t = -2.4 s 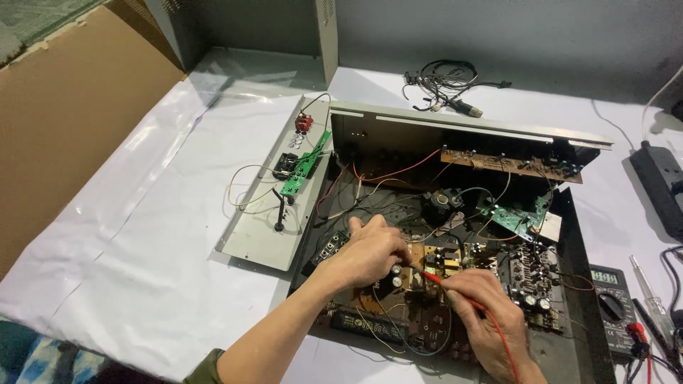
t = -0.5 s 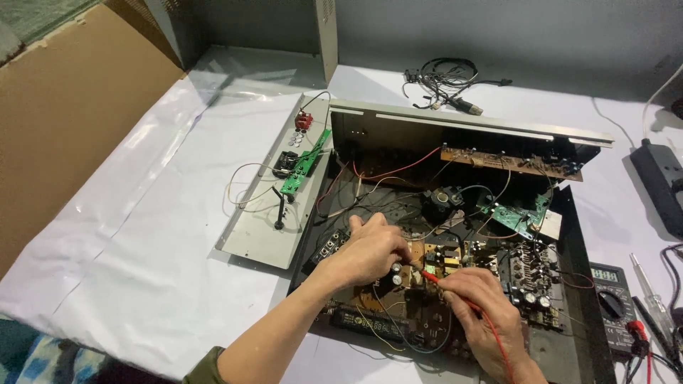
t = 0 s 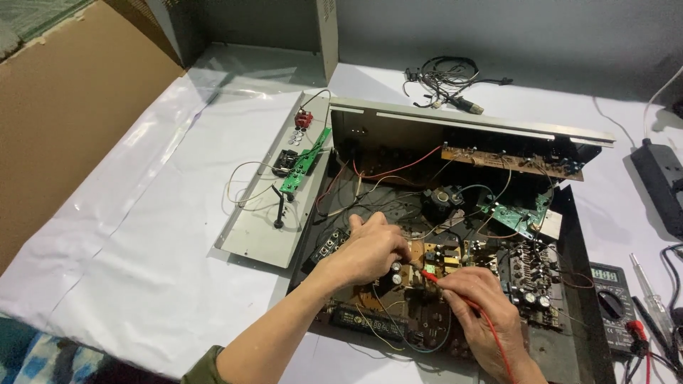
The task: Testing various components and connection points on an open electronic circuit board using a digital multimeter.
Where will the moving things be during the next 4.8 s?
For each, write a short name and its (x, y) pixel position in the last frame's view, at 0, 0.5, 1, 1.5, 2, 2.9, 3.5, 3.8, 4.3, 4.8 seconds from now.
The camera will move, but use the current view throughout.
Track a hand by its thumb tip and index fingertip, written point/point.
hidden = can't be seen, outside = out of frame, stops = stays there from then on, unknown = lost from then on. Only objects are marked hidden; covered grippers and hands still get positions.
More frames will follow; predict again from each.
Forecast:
red multimeter probe: (437, 281) (437, 280) (436, 280) (434, 280) (435, 281) (442, 282) (479, 275) (446, 283) (443, 282) (437, 284)
right hand: (446, 295)/(438, 283) (447, 297)/(438, 282) (448, 297)/(438, 283) (445, 296)/(436, 283) (448, 295)/(439, 284) (453, 294)/(445, 284) (490, 279)/(485, 275) (458, 295)/(450, 284) (451, 298)/(444, 284) (447, 299)/(440, 285)

